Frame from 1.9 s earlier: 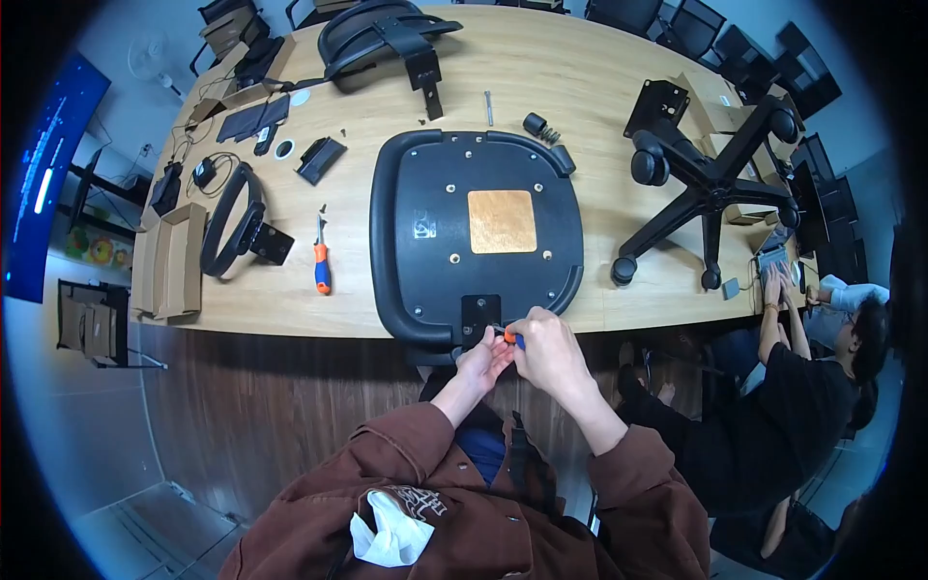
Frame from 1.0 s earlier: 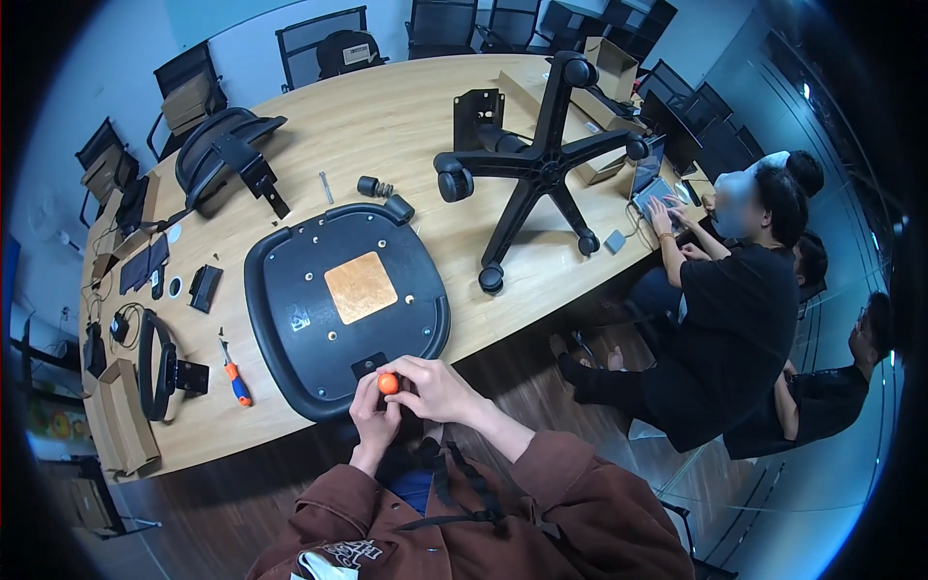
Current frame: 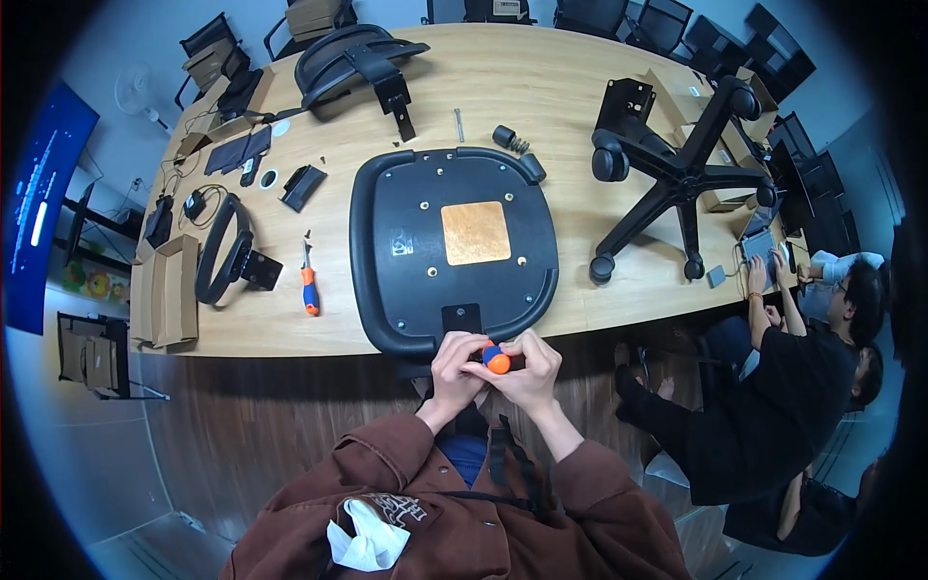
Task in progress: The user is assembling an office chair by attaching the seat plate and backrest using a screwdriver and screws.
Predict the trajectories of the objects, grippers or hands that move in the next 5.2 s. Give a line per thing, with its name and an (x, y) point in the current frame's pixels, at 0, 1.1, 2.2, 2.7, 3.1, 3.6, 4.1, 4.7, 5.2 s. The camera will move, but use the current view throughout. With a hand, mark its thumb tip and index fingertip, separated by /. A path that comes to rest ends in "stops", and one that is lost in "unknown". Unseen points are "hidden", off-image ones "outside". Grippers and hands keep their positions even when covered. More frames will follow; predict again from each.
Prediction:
left hand: (489, 359)/(483, 341) (477, 367)/(473, 376) (495, 355)/(518, 352) (500, 367)/(521, 366) (490, 350)/(515, 347) (496, 346)/(516, 344) (486, 341)/(508, 338) (492, 346)/(516, 343) (485, 346)/(505, 346)
right hand: (476, 366)/(503, 347) (500, 354)/(529, 345) (497, 382)/(517, 363) (503, 382)/(506, 371) (496, 374)/(514, 350) (501, 363)/(516, 349) (498, 357)/(508, 331) (494, 356)/(511, 341) (487, 353)/(511, 341)

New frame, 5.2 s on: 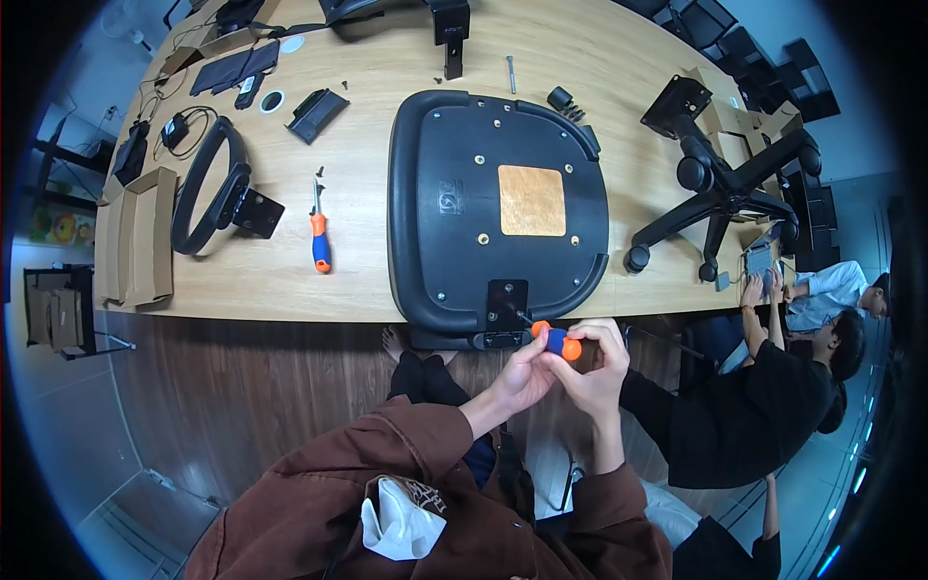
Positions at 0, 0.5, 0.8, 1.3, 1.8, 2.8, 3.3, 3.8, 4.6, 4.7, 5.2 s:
orange and blue screwdriver: (550, 335) (545, 329) (539, 326) (557, 332) (544, 329) (558, 329) (551, 322) (567, 321) (557, 332) (559, 331) (559, 314)
left hand: (537, 329)/(558, 331) (539, 323)/(559, 330) (527, 320)/(554, 325) (510, 337)/(504, 360) (429, 270)/(414, 275) (431, 277)/(413, 278) (432, 277)/(413, 280) (434, 277)/(410, 278) stops
right hand: (553, 344)/(582, 336) (580, 298)/(565, 343) (584, 302)/(557, 339) (552, 322)/(568, 357) (562, 310)/(555, 353) (571, 317)/(571, 351) (599, 296)/(563, 322) (563, 320)/(580, 314) (559, 345)/(571, 336) (559, 341)/(576, 333) (561, 329)/(580, 323)

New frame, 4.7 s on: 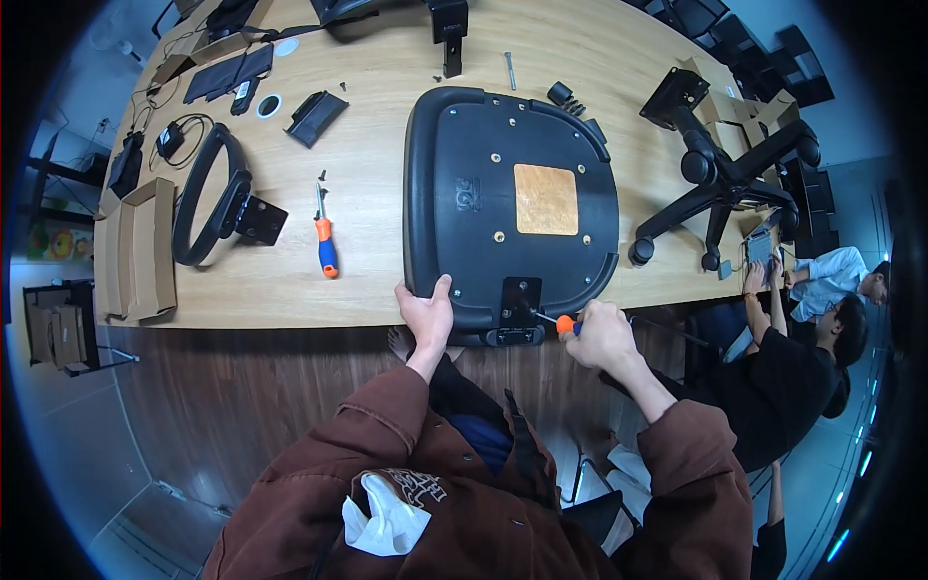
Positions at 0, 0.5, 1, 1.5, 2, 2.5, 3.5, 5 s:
orange and blue screwdriver: (568, 326) (569, 310) (562, 311) (560, 311) (542, 297) (539, 297) (552, 326) (549, 371)
small black screw: (322, 175) (322, 175) (322, 175) (322, 175) (322, 175) (322, 175) (322, 175) (501, 311)
left hand: (444, 276)/(417, 276) (438, 276)/(410, 277) (440, 276)/(412, 278) (443, 276)/(413, 277) (445, 276)/(413, 277) (448, 277)/(416, 278) (322, 187)/(308, 190) (492, 305)/(497, 307)
right hand: (569, 337)/(584, 327) (572, 325)/(589, 318) (568, 327)/(577, 313) (566, 327)/(574, 313) (554, 306)/(558, 303) (548, 312)/(551, 309) (552, 343)/(563, 329) (547, 383)/(556, 367)

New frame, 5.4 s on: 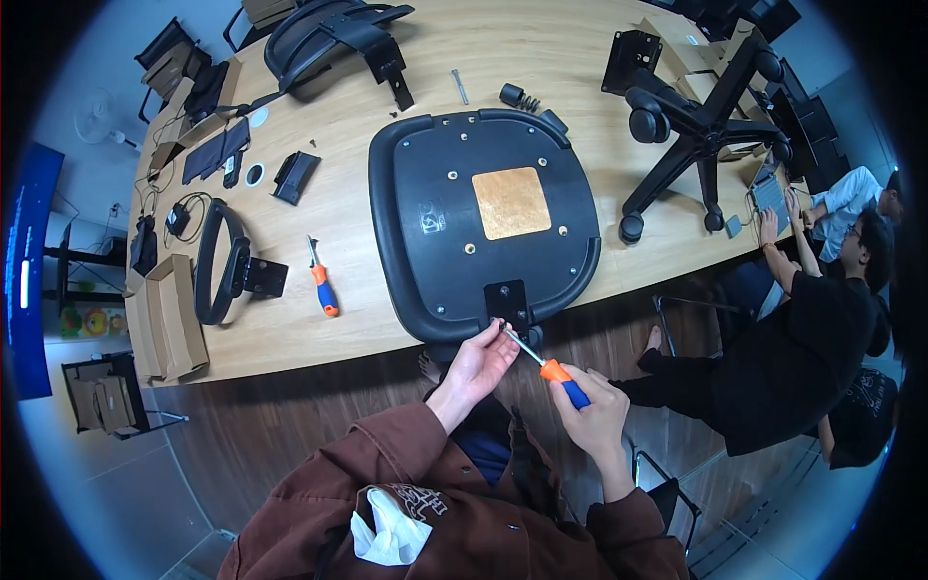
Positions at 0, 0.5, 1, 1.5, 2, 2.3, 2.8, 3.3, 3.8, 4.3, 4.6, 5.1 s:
orange and blue screwdriver: (554, 373) (559, 370) (552, 366) (553, 360) (543, 346) (543, 343) (530, 334) (526, 335) (527, 335) (524, 335) (516, 331) (516, 328)
left hand: (493, 319)/(500, 321) (501, 330)/(509, 334) (498, 327)/(506, 330) (500, 325)/(506, 329) (495, 321)/(504, 323) (499, 319)/(507, 326) (493, 319)/(503, 325) (497, 322)/(504, 325) (499, 318)/(506, 322) (503, 320)/(508, 326) (504, 324)/(510, 326) (516, 337)/(506, 317)
right hand: (557, 385)/(566, 367) (564, 385)/(570, 363) (558, 381)/(563, 361) (561, 375)/(564, 354) (552, 361)/(553, 340) (555, 358)/(552, 339) (541, 348)/(540, 327) (536, 348)/(537, 331) (536, 349)/(536, 331) (533, 346)/(533, 330) (526, 339)/(528, 325) (517, 335)/(527, 321)

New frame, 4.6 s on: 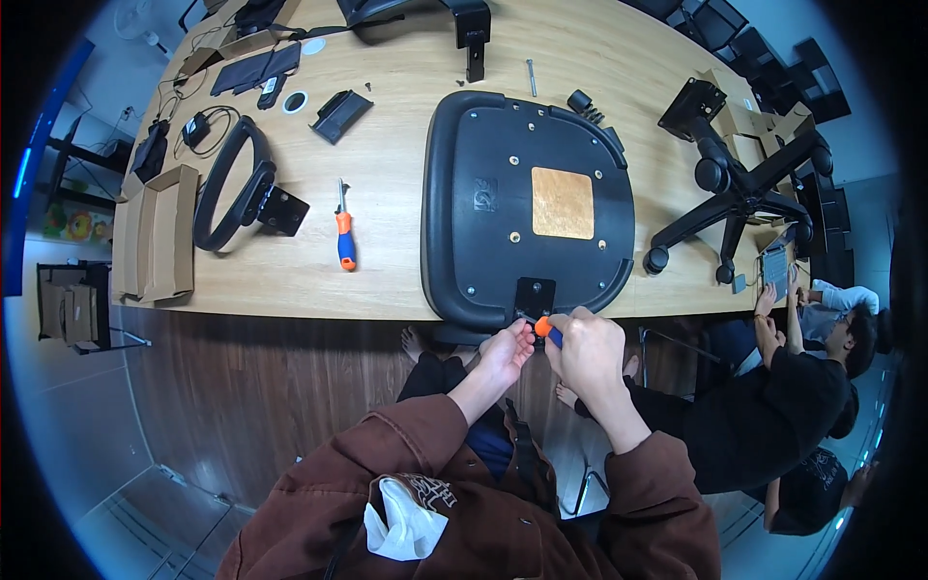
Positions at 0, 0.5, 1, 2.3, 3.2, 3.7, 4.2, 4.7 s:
left hand: (519, 318)/(525, 323) (539, 335)/(536, 313) (537, 336)/(534, 310) (529, 323)/(565, 330) (529, 322)/(558, 320) (525, 313)/(552, 328) (539, 352)/(529, 324) (553, 373)/(542, 353)
right hand: (554, 339)/(559, 326) (547, 333)/(559, 322) (541, 340)/(565, 315) (541, 353)/(562, 331) (547, 343)/(566, 324) (558, 354)/(545, 325) (527, 344)/(543, 312) (524, 359)/(544, 342)

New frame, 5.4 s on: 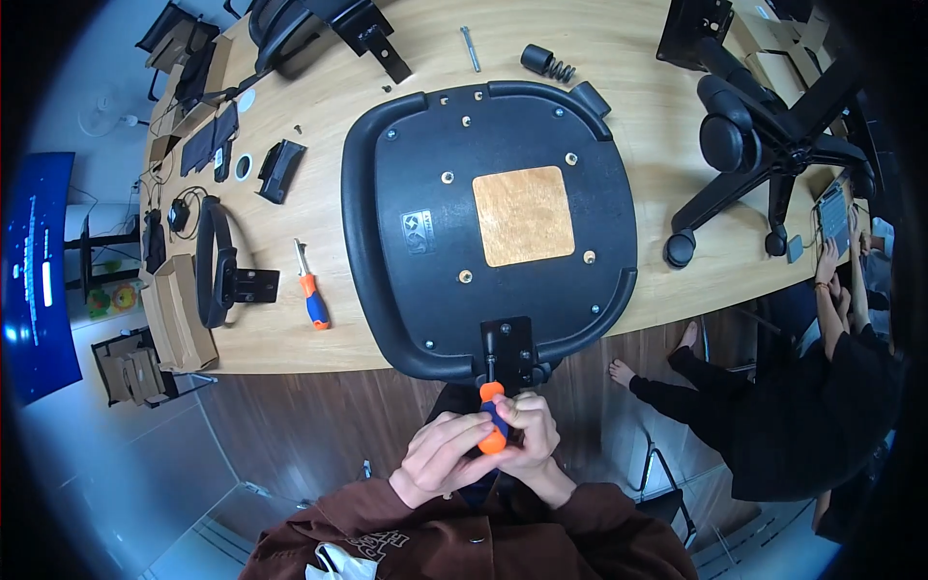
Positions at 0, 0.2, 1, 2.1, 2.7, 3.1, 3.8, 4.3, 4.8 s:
orange and blue screwdriver: (493, 406) (493, 404) (492, 405) (494, 386) (485, 408) (528, 392) (520, 391) (517, 418) (603, 382)
left hand: (511, 449)/(489, 428) (515, 447)/(478, 429) (497, 448)/(497, 431) (420, 302)/(417, 307) (420, 301)/(413, 306) (429, 302)/(419, 308) (431, 306)/(417, 309) (418, 309)/(402, 314) (488, 377)/(479, 362)
right hand: (477, 420)/(498, 405) (482, 417)/(498, 410) (474, 435)/(502, 420) (505, 362)/(506, 390) (472, 418)/(490, 407) (537, 414)/(546, 408) (514, 398)/(532, 422) (507, 432)/(541, 439) (598, 390)/(592, 404)

